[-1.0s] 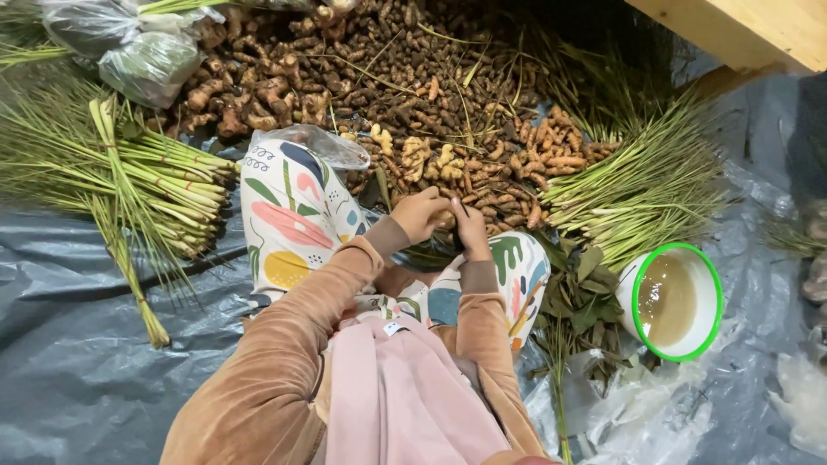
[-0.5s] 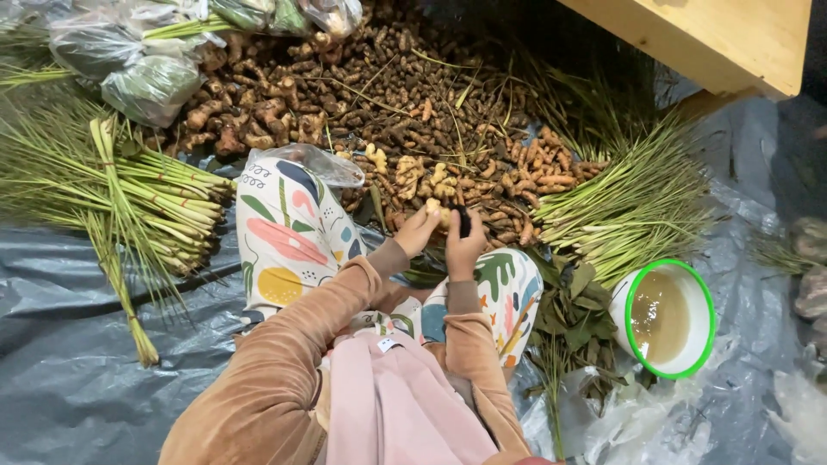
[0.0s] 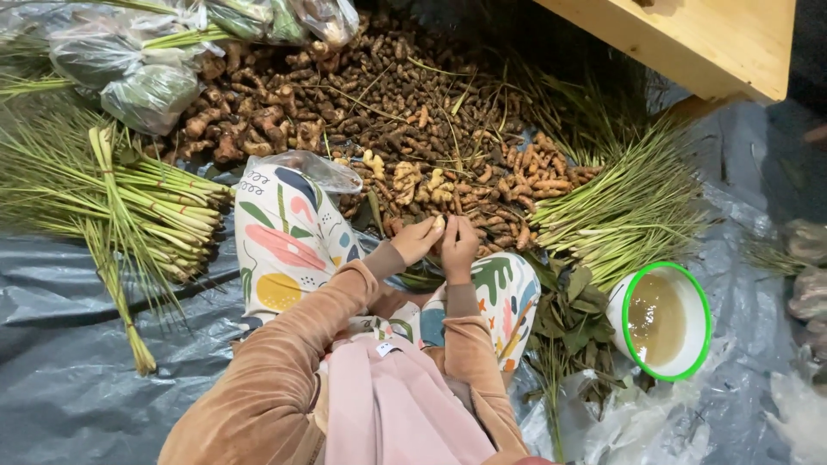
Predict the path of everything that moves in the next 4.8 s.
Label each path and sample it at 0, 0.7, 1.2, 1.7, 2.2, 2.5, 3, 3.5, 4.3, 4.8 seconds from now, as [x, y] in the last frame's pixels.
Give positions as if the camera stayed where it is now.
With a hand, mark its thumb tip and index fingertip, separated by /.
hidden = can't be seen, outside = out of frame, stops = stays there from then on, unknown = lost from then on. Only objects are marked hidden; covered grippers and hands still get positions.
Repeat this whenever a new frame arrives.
pale knobby ginger piece: [439, 223] [477, 170] [471, 104] hidden hidden hidden hidden hidden hidden hidden
black scrubbing cloth: [456, 234] [467, 206] [471, 139] [497, 17] outside outside [495, 244] [513, 237] [498, 238] [491, 238]
left hand: [447, 227]/[436, 219] [472, 161]/[478, 161] [428, 91]/[441, 69] [395, 72]/[398, 47] [400, 74]/[404, 53] [406, 74]/[410, 54] [451, 134]/[464, 120] [452, 237]/[459, 228] [429, 181]/[419, 171] [373, 161]/[373, 157]
right hand: [455, 217]/[442, 220] [469, 195]/[472, 183] [468, 119]/[475, 112] outside outside outside [490, 234]/[490, 238] [538, 220]/[515, 219] [510, 223]/[504, 226] [503, 225]/[497, 228]

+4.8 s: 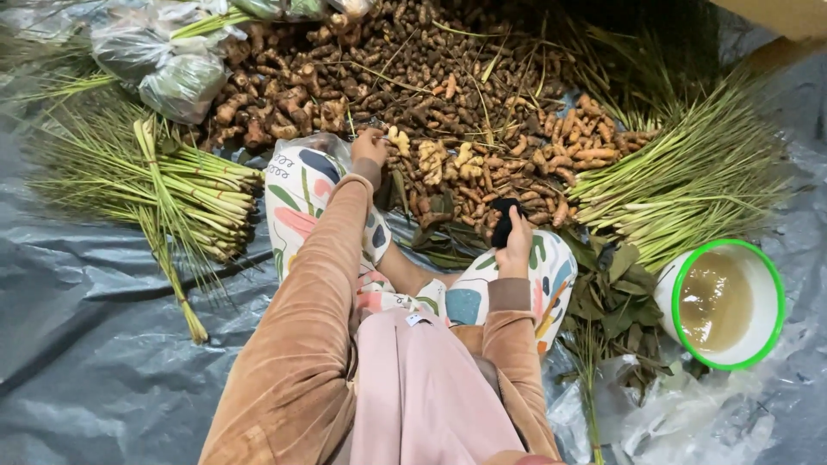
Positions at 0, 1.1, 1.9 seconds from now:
black scrubbing cloth: [503, 220] [493, 214] [484, 202]
yellow ginger piece: [398, 139] [418, 165] [450, 210]
left hand: [382, 142]/[382, 137] [411, 170]/[411, 154] [441, 207]/[452, 193]
right hand: [515, 205]/[509, 208] [502, 200]/[511, 196] [496, 197]/[489, 191]

